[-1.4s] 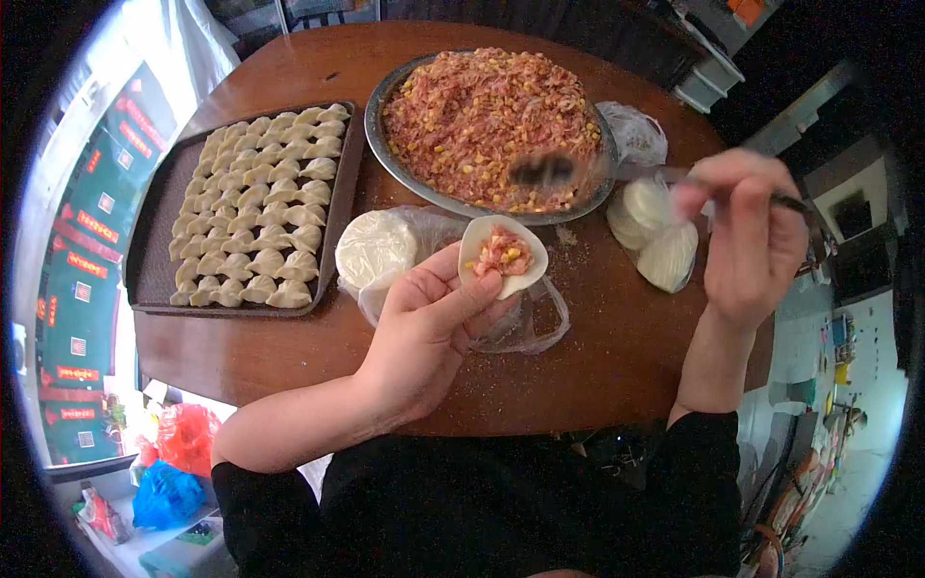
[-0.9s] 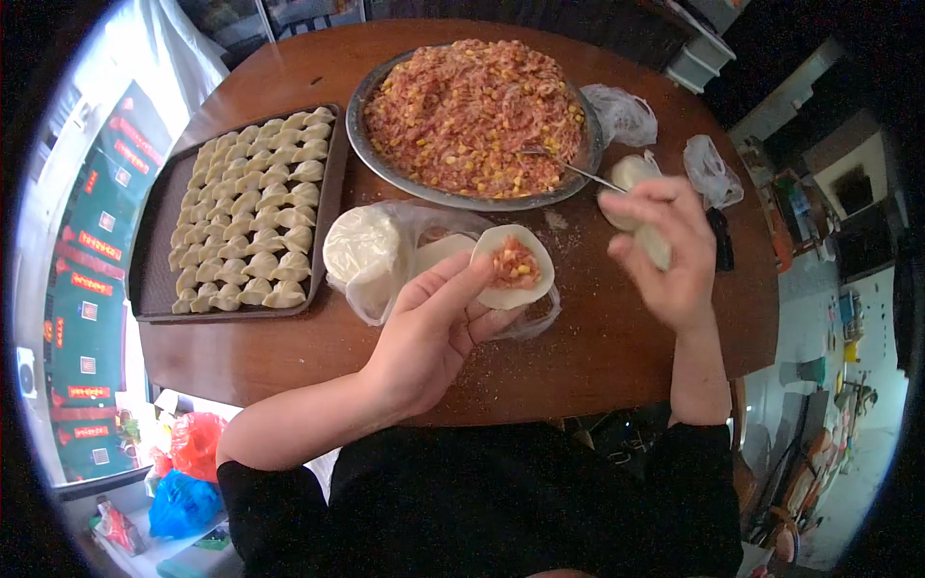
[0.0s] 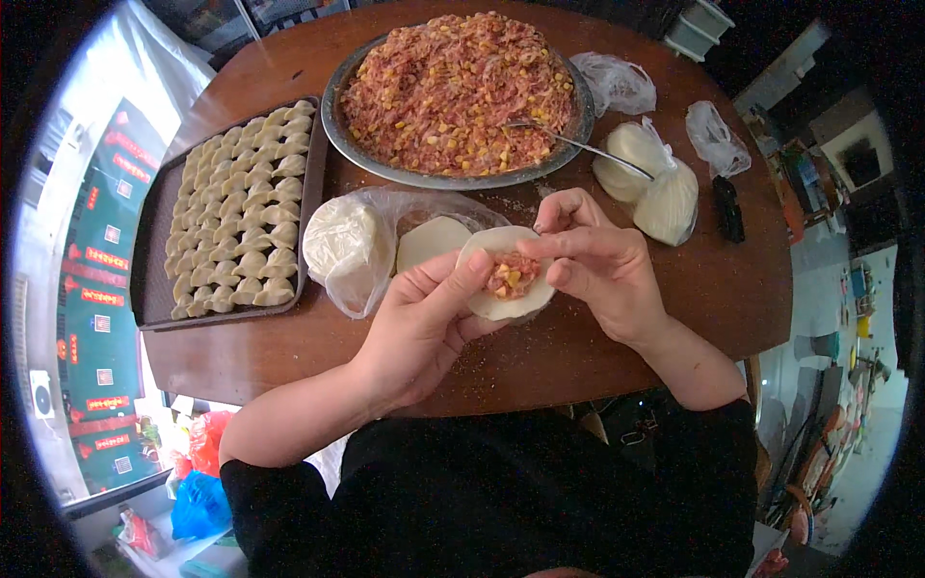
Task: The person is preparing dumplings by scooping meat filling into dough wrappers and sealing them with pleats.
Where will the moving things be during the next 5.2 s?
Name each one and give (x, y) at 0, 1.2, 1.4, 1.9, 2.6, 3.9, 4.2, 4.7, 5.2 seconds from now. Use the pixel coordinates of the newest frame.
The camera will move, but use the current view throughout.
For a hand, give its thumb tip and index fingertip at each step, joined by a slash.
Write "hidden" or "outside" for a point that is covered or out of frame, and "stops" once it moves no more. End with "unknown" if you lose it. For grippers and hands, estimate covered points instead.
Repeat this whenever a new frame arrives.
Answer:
dumpling wrapper with meat filling: (506, 273) (503, 252) (514, 264) (516, 273) (505, 264) (511, 294) (505, 284) (501, 274) (513, 281)
left hand: (469, 252)/(514, 256) (484, 272)/(505, 237) (497, 297)/(521, 247) (488, 288)/(518, 250) (475, 257)/(508, 249) (487, 270)/(511, 251) (479, 261)/(505, 249) (488, 271)/(501, 244) (487, 274)/(488, 254)
right hand: (547, 287)/(522, 252) (541, 287)/(532, 233) (521, 349)/(499, 284) (563, 296)/(516, 242) (548, 333)/(514, 260) (534, 276)/(517, 265) (527, 278)/(519, 251) (520, 268)/(522, 237) (521, 261)/(520, 248)

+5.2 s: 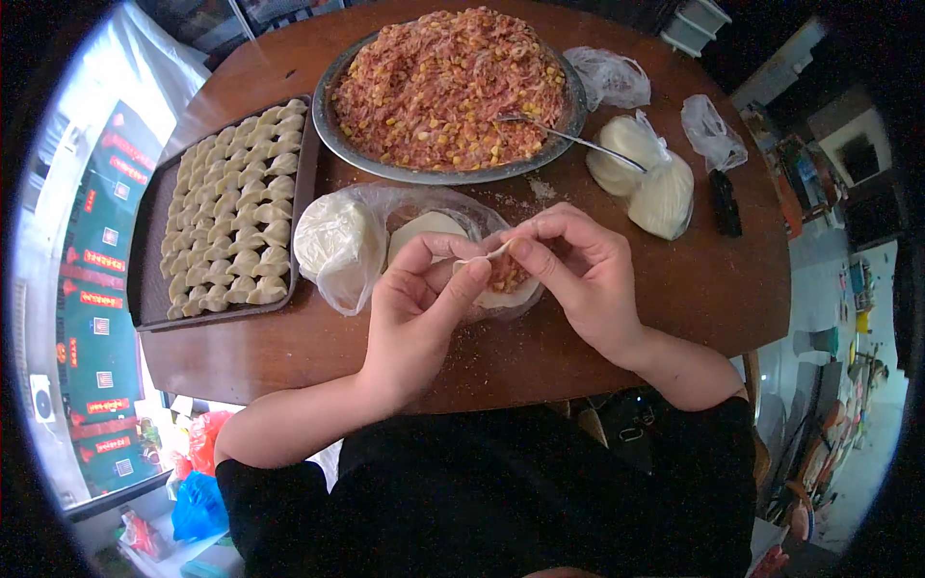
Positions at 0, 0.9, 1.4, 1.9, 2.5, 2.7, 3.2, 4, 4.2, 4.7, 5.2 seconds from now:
dumpling wrapper with meat filling: (504, 276) (506, 289) (500, 288) (506, 297) (503, 284) (499, 276) (501, 290) (500, 281) stops
left hand: (478, 269)/(479, 248) (498, 279)/(489, 258) (489, 272)/(475, 248) (495, 282)/(495, 246) (485, 269)/(486, 255) (482, 265)/(481, 251) (494, 286)/(486, 269) (483, 271)/(490, 251) (494, 282)/(494, 261) (486, 276)/(490, 243) (488, 279)/(493, 258)
right hand: (512, 255)/(511, 243) (510, 260)/(507, 253) (506, 269)/(504, 265) (504, 270)/(506, 260) (525, 248)/(520, 237) (518, 252)/(515, 239) (516, 266)/(511, 257) (525, 251)/(517, 243) (523, 262)/(521, 250) (515, 292)/(509, 271) (523, 261)/(523, 250)

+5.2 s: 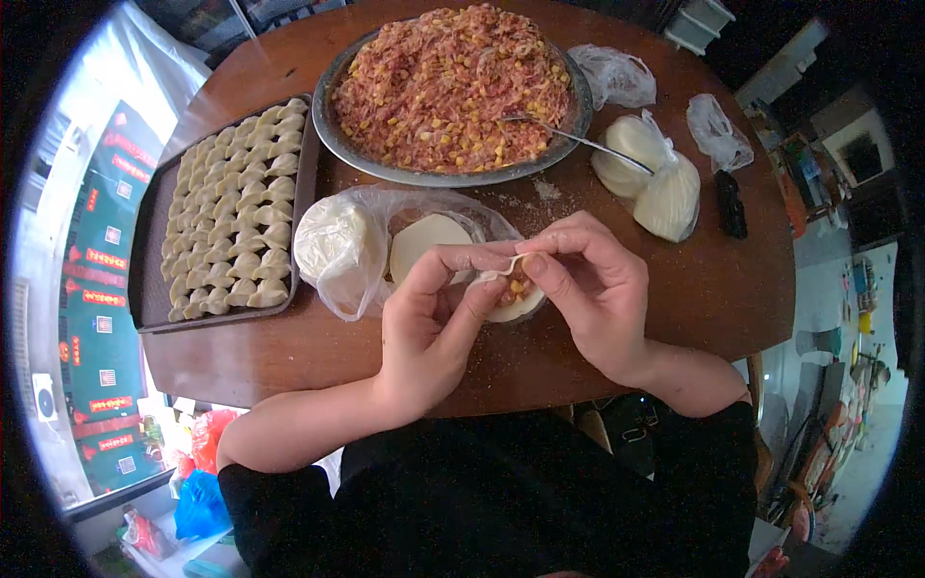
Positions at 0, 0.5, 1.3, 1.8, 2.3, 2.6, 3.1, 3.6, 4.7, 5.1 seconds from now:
dumpling wrapper with meat filling: (510, 288) (508, 296) (512, 287) (504, 298) (496, 283) (515, 287) (505, 295) (491, 286) (504, 286) (496, 282)
left hand: (492, 284)/(496, 263) (494, 298)/(490, 269) (489, 283)/(498, 263) (498, 301)/(495, 272) (482, 280)/(487, 252) (498, 287)/(499, 264) (504, 305)/(496, 282) (482, 277)/(488, 251) (501, 283)/(490, 268) (485, 267)/(493, 245)
right hand: (527, 266)/(527, 254) (517, 306)/(517, 286) (530, 272)/(529, 255) (521, 311)/(520, 291) (527, 278)/(526, 261) (541, 271)/(538, 256) (523, 318)/(522, 296) (517, 295)/(523, 258) (525, 300)/(517, 277) (524, 316)/(514, 301)

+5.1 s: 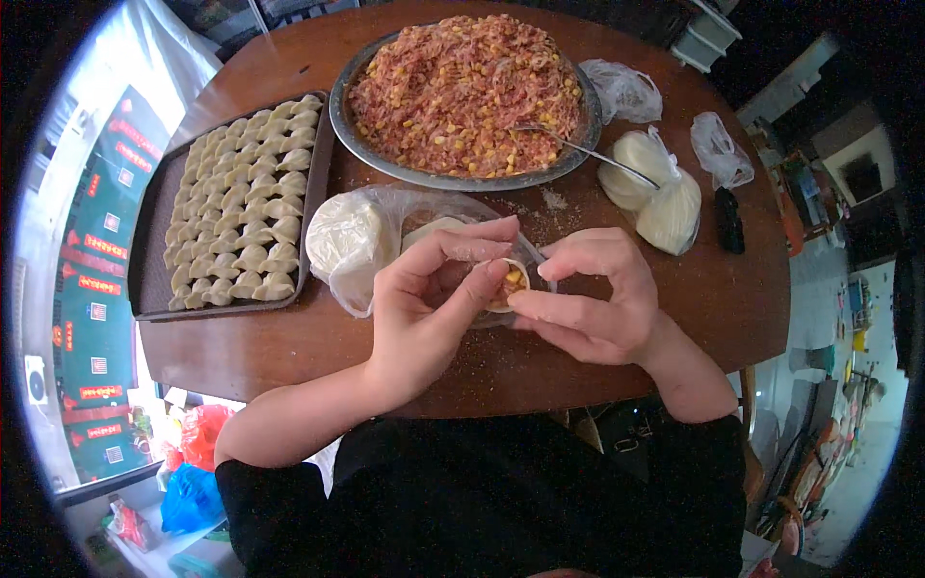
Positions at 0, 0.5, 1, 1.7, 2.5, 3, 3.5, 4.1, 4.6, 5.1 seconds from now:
dumpling wrapper with meat filling: (506, 285) (519, 276) (517, 293) (505, 296) (523, 259) (517, 256) (519, 256) (523, 263) (528, 265) (519, 278)
left hand: (496, 270)/(505, 249) (506, 288)/(515, 265) (513, 297)/(517, 277) (501, 329)/(491, 285) (505, 287)/(509, 249) (503, 279)/(516, 253) (503, 280)/(510, 256) (502, 282)/(512, 264) (506, 289)/(517, 271) (503, 310)/(490, 262)
right hand: (531, 319)/(524, 304) (534, 299)/(531, 290) (531, 301)/(532, 280) (529, 312)/(524, 291) (528, 282)/(538, 240) (530, 279)/(533, 258) (526, 298)/(544, 269) (545, 284)/(552, 273) (530, 303)/(549, 265) (536, 304)/(541, 279)

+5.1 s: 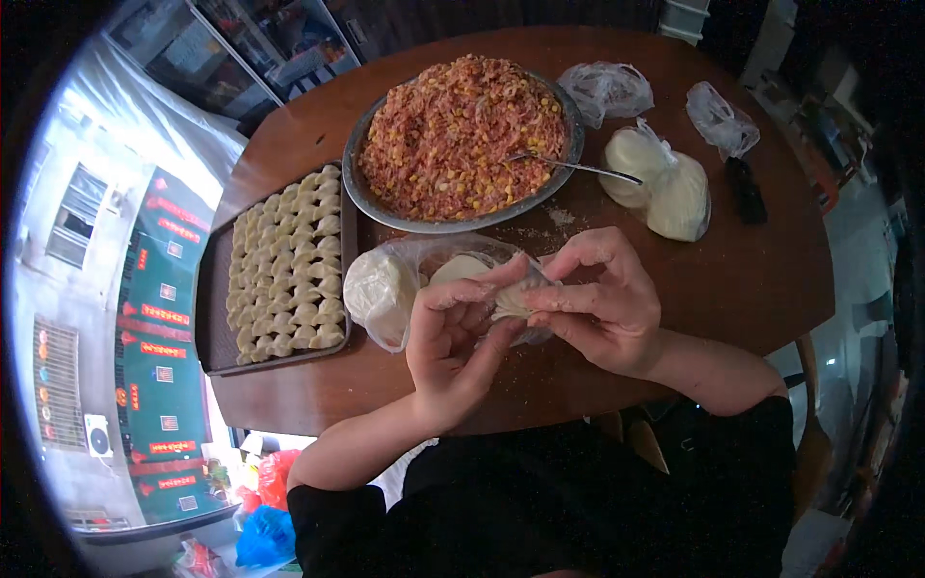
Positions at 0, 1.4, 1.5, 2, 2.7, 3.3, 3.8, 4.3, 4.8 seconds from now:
dumpling wrapper with meat filling: (517, 299) (525, 333) (526, 336) (539, 320) (529, 327) (533, 328) (541, 331) (241, 281) (231, 346)
left hand: (513, 329)/(486, 291) (519, 346)/(537, 295) (520, 350)/(538, 300) (533, 350)/(545, 291) (526, 355)/(531, 290) (527, 357)/(540, 291) (535, 358)/(544, 287) (268, 292)/(243, 250) (235, 341)/(227, 332)
right hand: (541, 320)/(533, 297) (535, 343)/(533, 340) (533, 351)/(531, 343) (527, 358)/(520, 340) (541, 358)/(526, 331) (544, 371)/(524, 333) (553, 370)/(529, 303) (598, 275)/(565, 240) (590, 281)/(556, 242)

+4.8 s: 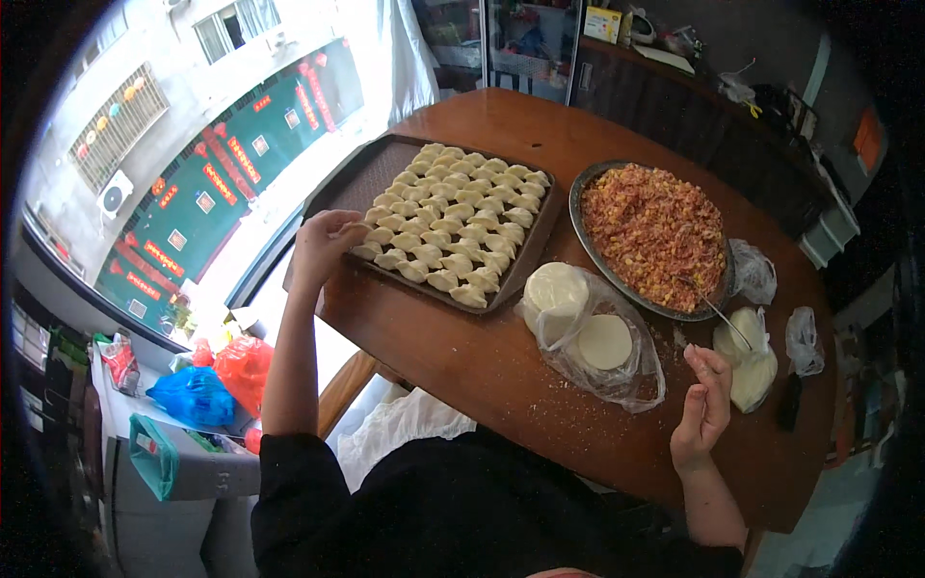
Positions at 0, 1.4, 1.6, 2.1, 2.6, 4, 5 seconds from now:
metal spoon: (720, 314) (720, 314) (720, 314) (720, 314) (720, 314) (740, 277) (726, 273)
round dough wrapper: (603, 341) (603, 341) (603, 341) hidden hidden (634, 367) (637, 356)
left hand: (359, 230)/(355, 217) (441, 224)/(458, 201) (604, 307)/(635, 284) (613, 323)/(630, 303) (604, 345)/(634, 318) (629, 390)/(646, 372) (634, 374)/(650, 360)
right hand: (698, 387)/(687, 351) (636, 361)/(638, 351) (630, 364)/(640, 356) (616, 368)/(613, 343) (621, 370)/(619, 347) (757, 312)/(755, 295) (741, 305)/(738, 292)

